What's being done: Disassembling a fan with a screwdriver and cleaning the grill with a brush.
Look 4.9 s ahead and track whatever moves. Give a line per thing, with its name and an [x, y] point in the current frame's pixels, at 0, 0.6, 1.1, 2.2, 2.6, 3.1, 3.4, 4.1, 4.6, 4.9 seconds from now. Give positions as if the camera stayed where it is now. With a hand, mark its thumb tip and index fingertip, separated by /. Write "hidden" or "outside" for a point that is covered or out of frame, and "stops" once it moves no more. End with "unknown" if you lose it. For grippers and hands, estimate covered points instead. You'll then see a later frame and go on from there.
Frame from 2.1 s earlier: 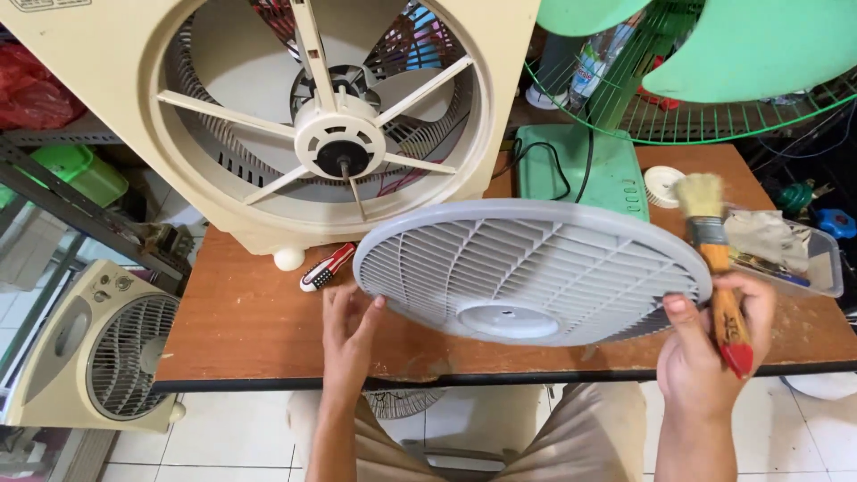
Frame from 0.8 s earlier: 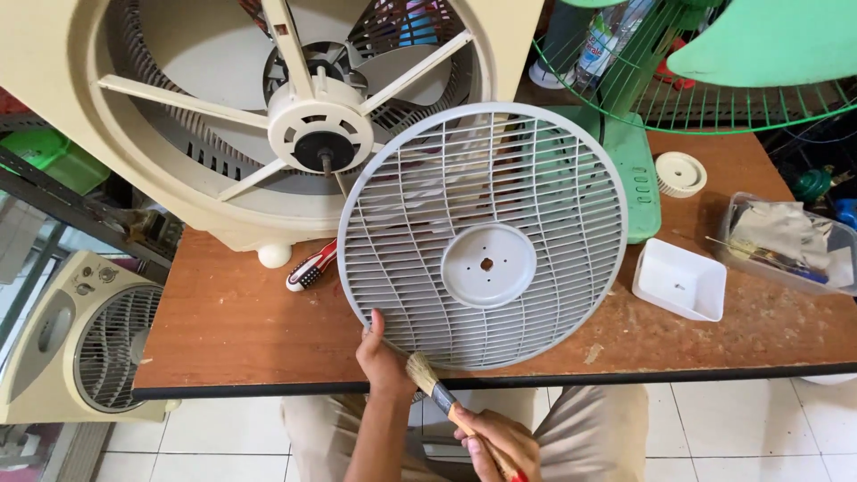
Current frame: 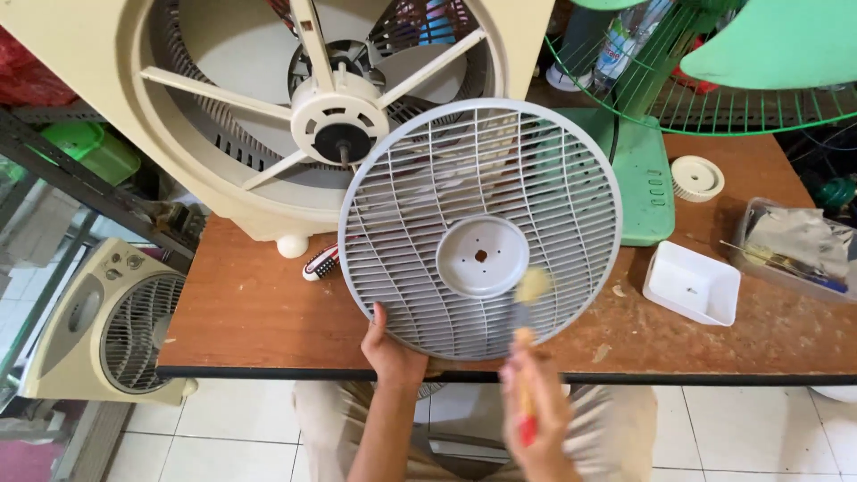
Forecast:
round gray fan grill: [481, 230] [475, 233] [475, 236] [479, 246] [482, 245] [472, 250] [478, 251] [484, 251] [481, 246] [478, 246]
wooden paintbrush with red tip: [525, 348] [674, 323] [526, 334] [585, 269] [586, 281] [459, 318] [620, 250] [611, 252] [620, 251] [424, 330]
left hand: [380, 303]/[392, 280] [366, 302]/[382, 282] [364, 301]/[379, 281] [380, 307]/[389, 289] [386, 308]/[388, 290] [377, 312]/[396, 290] [380, 311]/[399, 294] [382, 314]/[399, 297] [379, 316]/[397, 297] [377, 315]/[392, 303]
right hand: [511, 372]/[518, 350] [677, 343]/[657, 338] [536, 356]/[526, 333] [577, 284]/[576, 260] [600, 303]/[589, 303] [474, 318]/[455, 320] [646, 246]/[619, 249] [620, 250]/[598, 255] [633, 254]/[605, 257] [434, 330]/[413, 327]

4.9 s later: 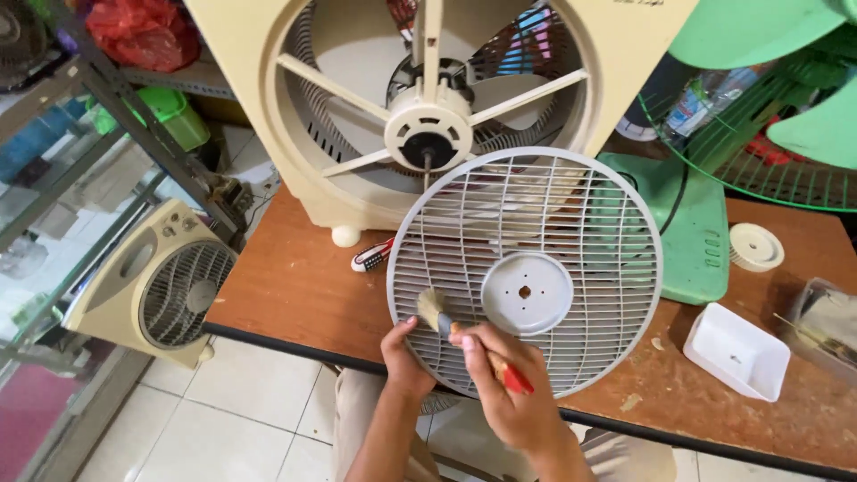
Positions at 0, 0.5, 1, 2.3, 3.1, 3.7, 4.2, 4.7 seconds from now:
round gray fan grill: [525, 273] [549, 280] [576, 292] [556, 267] [558, 271] [544, 262] stops
wooden paintbrush with red tip: [471, 340] [557, 301] [814, 338] [471, 344] [482, 339] [487, 341] [774, 328] [503, 390]
left hand: [415, 319]/[430, 312] [464, 351]/[463, 318] [472, 353]/[475, 333] [479, 355]/[480, 332] [477, 360]/[474, 343] [477, 358]/[466, 345] [475, 354]/[464, 320] [470, 355]/[461, 335]
right hand: [483, 342]/[459, 336] [570, 318]/[545, 320] [849, 340]/[819, 343] [474, 357]/[468, 322] [486, 351]/[472, 325] [478, 378]/[487, 343] [767, 344]/[753, 331] [504, 409]/[497, 390]

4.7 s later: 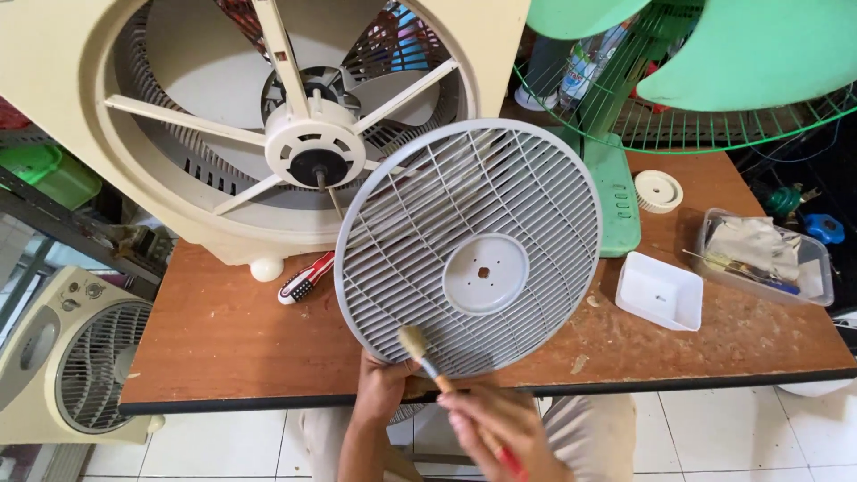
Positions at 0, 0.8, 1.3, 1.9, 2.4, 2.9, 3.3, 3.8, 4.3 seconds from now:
round gray fan grill: [469, 249] [472, 251] [468, 256] [460, 272] [458, 273] [423, 289] [384, 234] [436, 193] [473, 55]
wooden paintbrush with red tip: [453, 396] [505, 393] [675, 272] [620, 304] [492, 391] [674, 349] [468, 400] [672, 308] [515, 334]
left hand: [423, 362]/[409, 344] [426, 360]/[410, 325] [411, 355]/[397, 318] [381, 350]/[384, 318] [375, 344]/[384, 320] [311, 385]/[325, 350] [350, 383]/[312, 358] [291, 329]/[311, 301] [289, 220]/[322, 257]
right hand: [457, 414]/[447, 398] [512, 403]/[506, 389] [670, 288]/[676, 278] [642, 316]/[634, 308] [506, 412]/[507, 397] [684, 366]/[683, 360] [468, 457]/[466, 427] [706, 332]/[690, 327] [543, 385]/[531, 351]

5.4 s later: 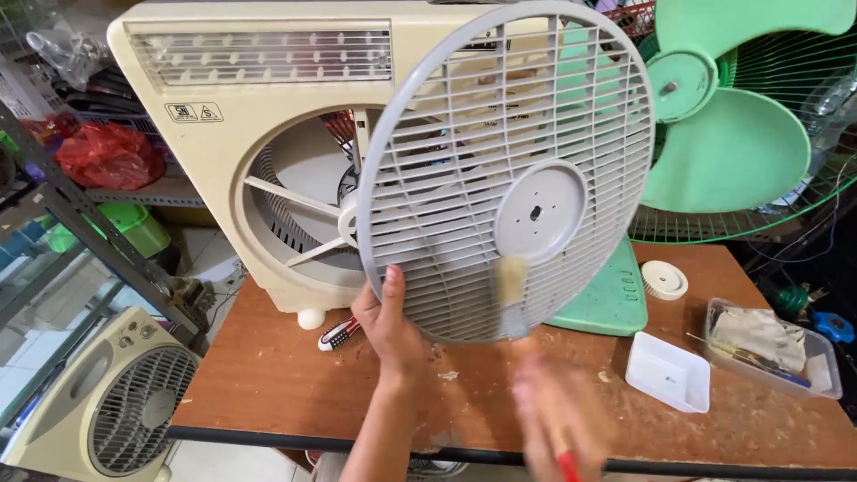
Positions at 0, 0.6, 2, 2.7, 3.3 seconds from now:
round gray fan grill: [508, 177] [509, 214] [479, 273] [470, 287] [459, 300]
wooden paintbrush with red tip: [529, 364] [531, 371] [514, 397] [539, 364] [530, 353]
left hand: [392, 270]/[403, 298] [398, 306]/[408, 339] [380, 360]/[400, 376] [395, 367]/[389, 398] [383, 380]/[385, 408]
right hand: [532, 389]/[529, 370] [534, 389]/[533, 368] [518, 403]/[511, 393] [540, 372]/[535, 360] [540, 368]/[533, 351]

